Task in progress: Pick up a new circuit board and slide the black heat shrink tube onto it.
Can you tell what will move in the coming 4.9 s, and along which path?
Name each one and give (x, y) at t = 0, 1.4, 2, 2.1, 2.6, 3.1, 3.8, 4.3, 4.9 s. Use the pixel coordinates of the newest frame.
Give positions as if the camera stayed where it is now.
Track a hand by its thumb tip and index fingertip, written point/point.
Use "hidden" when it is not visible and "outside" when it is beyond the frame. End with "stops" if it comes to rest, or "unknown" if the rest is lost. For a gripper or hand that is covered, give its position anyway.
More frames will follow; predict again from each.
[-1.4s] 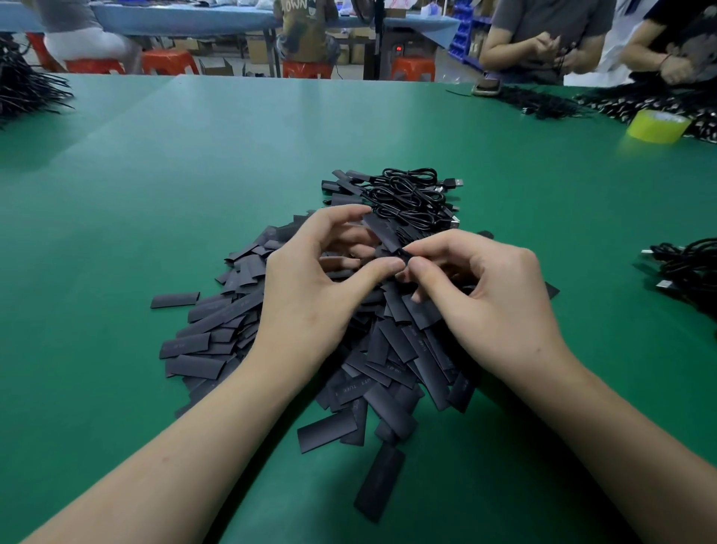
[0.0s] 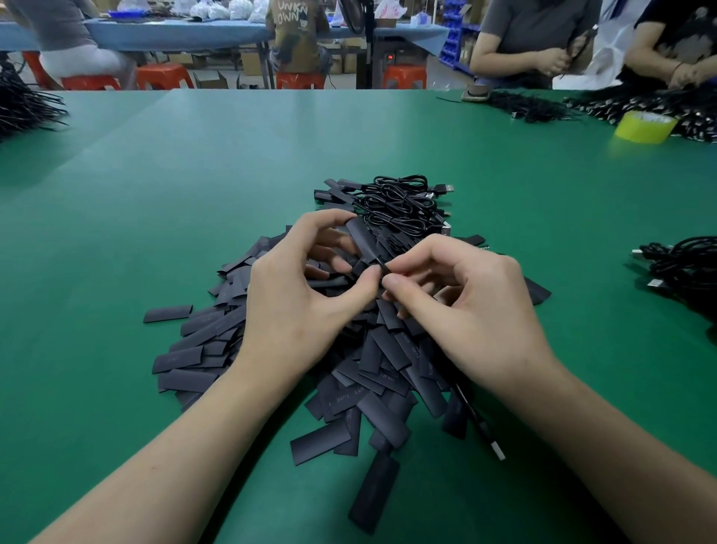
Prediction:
black USB cable with small circuit board: (470, 409) (452, 384) (465, 390) (452, 391) (432, 400) (472, 376) (505, 374) (510, 374) (519, 391)
black heat shrink tube: (363, 239) (396, 272) (418, 260) (416, 261) (406, 274) (389, 265) (381, 274) stops
left hand: (374, 266)/(354, 216) (401, 298)/(397, 259) (402, 286)/(409, 234) (407, 285)/(407, 240) (397, 275)/(394, 267) (379, 270)/(394, 253) (378, 278)/(374, 255) (377, 277)/(374, 254) (385, 280)/(383, 258)
right hand: (389, 281)/(388, 276) (423, 270)/(416, 274) (417, 252)/(400, 274) (417, 255)/(406, 274) (408, 267)/(400, 258) (399, 293)/(394, 257) (404, 281)/(408, 290) (407, 280)/(411, 293) (401, 288)/(406, 303)

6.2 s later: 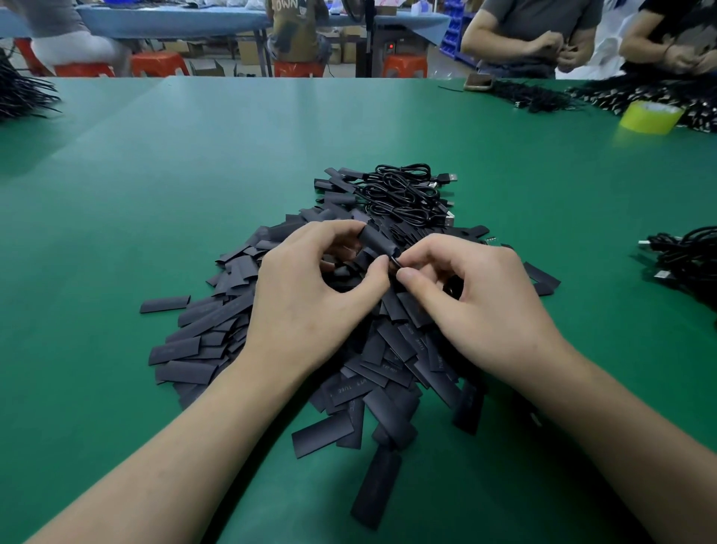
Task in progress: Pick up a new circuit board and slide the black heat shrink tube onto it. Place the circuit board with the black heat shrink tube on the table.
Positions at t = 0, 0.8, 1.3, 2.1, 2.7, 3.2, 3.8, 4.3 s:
black USB cable with small circuit board: (397, 262) (396, 274) (396, 281) (402, 275) (525, 387) (511, 380) (432, 175) (411, 183)
black heat shrink tube: (379, 240) (384, 254) (394, 265) (395, 268) (389, 246) (391, 238) (356, 128) (354, 166)
left hand: (386, 253)/(370, 221) (391, 271)/(383, 236) (390, 279)/(393, 281) (388, 270)/(397, 258) (377, 248)/(372, 222) (372, 243)/(371, 217) (389, 258)/(404, 240) (396, 266)/(413, 252)
right hand: (400, 274)/(397, 277) (403, 272)/(402, 280) (401, 282)/(410, 297) (408, 272)/(410, 288) (411, 256)/(405, 275) (416, 251)/(404, 271) (385, 133)/(379, 136) (478, 253)/(500, 258)

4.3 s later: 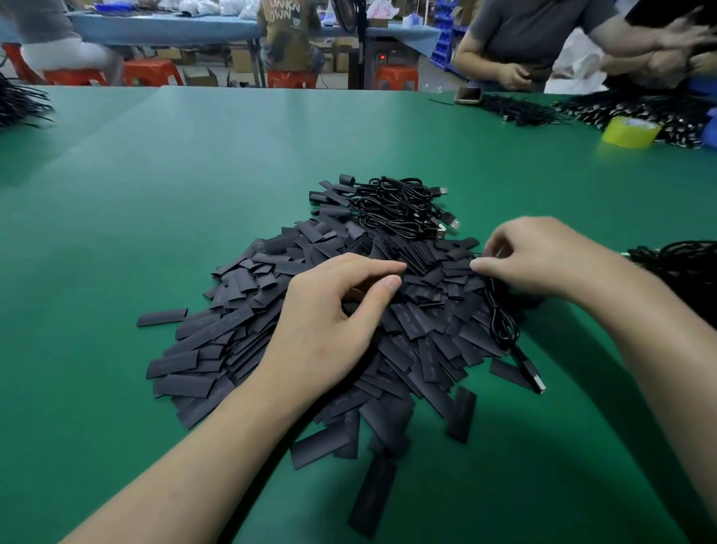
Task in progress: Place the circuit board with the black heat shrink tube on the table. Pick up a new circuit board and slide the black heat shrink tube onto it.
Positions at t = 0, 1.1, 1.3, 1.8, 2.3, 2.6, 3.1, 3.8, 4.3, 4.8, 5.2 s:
black USB cable with small circuit board: (501, 317) (502, 344) (510, 361) (496, 357) (498, 358) (493, 360) (494, 369) (487, 361) (472, 362) (480, 365) (481, 374)
black heat shrink tube: hidden hidden (398, 277) (391, 280) (375, 266) (375, 268) (382, 286) (388, 289) (378, 282) stops
left hand: (390, 280)/(406, 267) (399, 299)/(401, 287) (380, 269)/(370, 270) (403, 295)/(396, 263) (373, 274)/(375, 254) (374, 277)/(376, 258) (377, 290)/(379, 269) (388, 298)/(389, 278) (388, 288)/(388, 267) (390, 286)/(391, 268) (387, 281)/(385, 260)
right hand: (468, 265)/(489, 270) (414, 266)/(407, 272) (397, 283)/(407, 300) (401, 273)/(404, 292) (414, 271)/(410, 273) (409, 272)/(407, 272) (403, 290)/(400, 292) (411, 292)/(412, 284) (411, 282)/(408, 281) (406, 282)/(408, 274) (403, 285)/(404, 277)

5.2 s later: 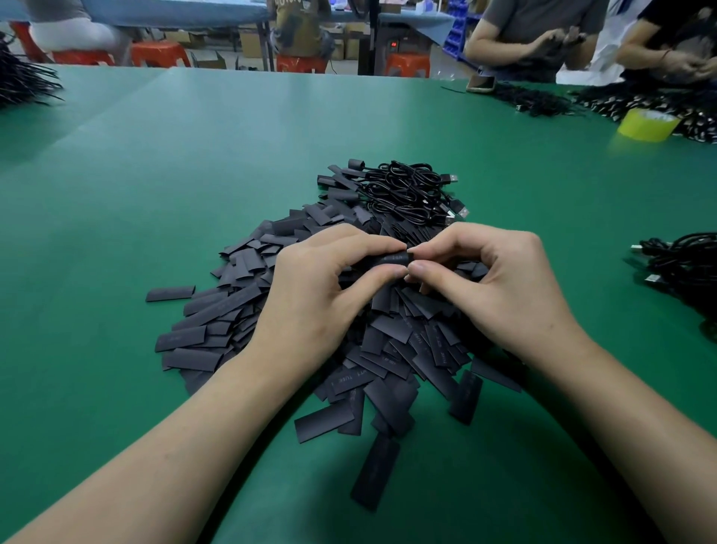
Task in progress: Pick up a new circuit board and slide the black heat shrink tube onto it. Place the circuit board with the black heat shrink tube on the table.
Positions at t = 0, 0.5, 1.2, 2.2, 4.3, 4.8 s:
black USB cable with small circuit board: (491, 348) (482, 337) (481, 343) (419, 180) hidden hidden
black heat shrink tube: (390, 259) (391, 237) (399, 238) (355, 138) hidden hidden
stack of circuit board panels with cables: (685, 271) (685, 271) (685, 271) hidden outside outside
left hand: (395, 262)/(393, 241) (385, 244)/(369, 213) (384, 245)/(375, 221) (404, 265)/(406, 244) outside outside
right hand: (411, 267)/(412, 259) (417, 255)/(418, 249) (422, 252)/(424, 248) (369, 142)/(373, 132) unknown

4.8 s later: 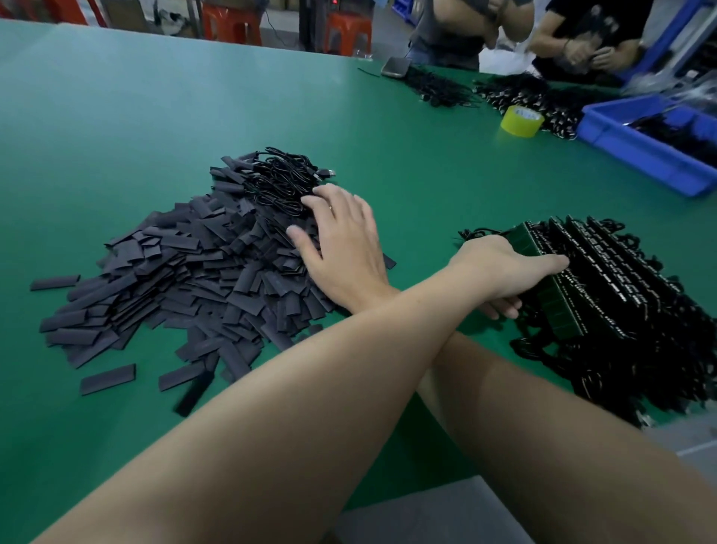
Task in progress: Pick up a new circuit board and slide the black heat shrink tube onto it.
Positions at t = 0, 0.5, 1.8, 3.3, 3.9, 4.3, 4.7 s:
stack of circuit board panels with cables: (611, 297) (571, 299) (478, 228) (441, 232) stops
green circuit board panel with cables: hidden hidden hidden (490, 167) (499, 158) (452, 164) (393, 172)
left hand: (565, 258)/(519, 289) (515, 272)/(517, 289) (409, 236)/(396, 233) (392, 283)/(395, 275) (384, 290)/(392, 281) (384, 284)/(390, 270) (489, 264)/(404, 138)

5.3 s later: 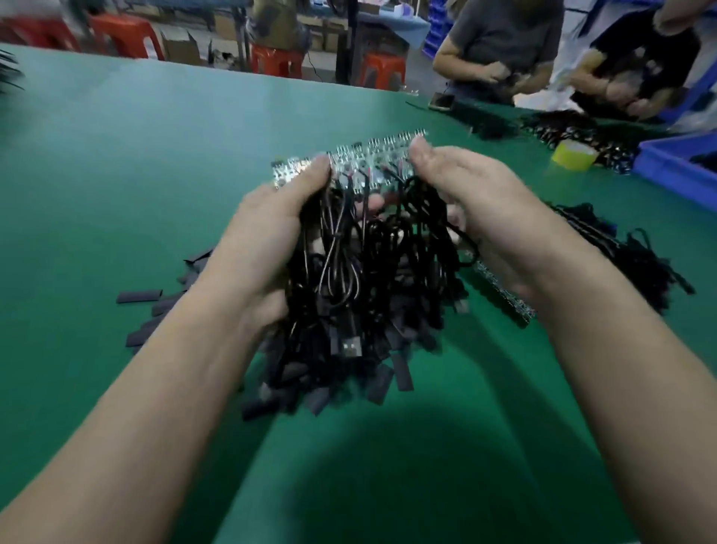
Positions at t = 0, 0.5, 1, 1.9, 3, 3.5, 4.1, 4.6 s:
green circuit board panel with cables: (364, 213) (353, 288) (344, 304) (351, 313) stops
black USB cable with small circuit board: hidden (276, 368) (275, 369) (270, 374) (425, 243) (339, 233) (338, 246) (338, 244)
black heat shrink tube: hidden hidden hidden hidden hidden (312, 253) (328, 270) (309, 250)
left hand: (331, 164)/(359, 188) (317, 245)/(324, 257) (327, 263)/(330, 267) (327, 266)/(329, 272) (332, 296)/(327, 288) (305, 250)/(311, 260) (336, 282)/(332, 254) (314, 258)/(313, 241)
right hand: (406, 146)/(395, 180) (378, 244)/(383, 248) (336, 256)/(336, 259) (330, 264)/(333, 267) (444, 190)/(424, 207) (352, 233)/(353, 241) (339, 246)/(345, 269) (349, 238)/(351, 273)

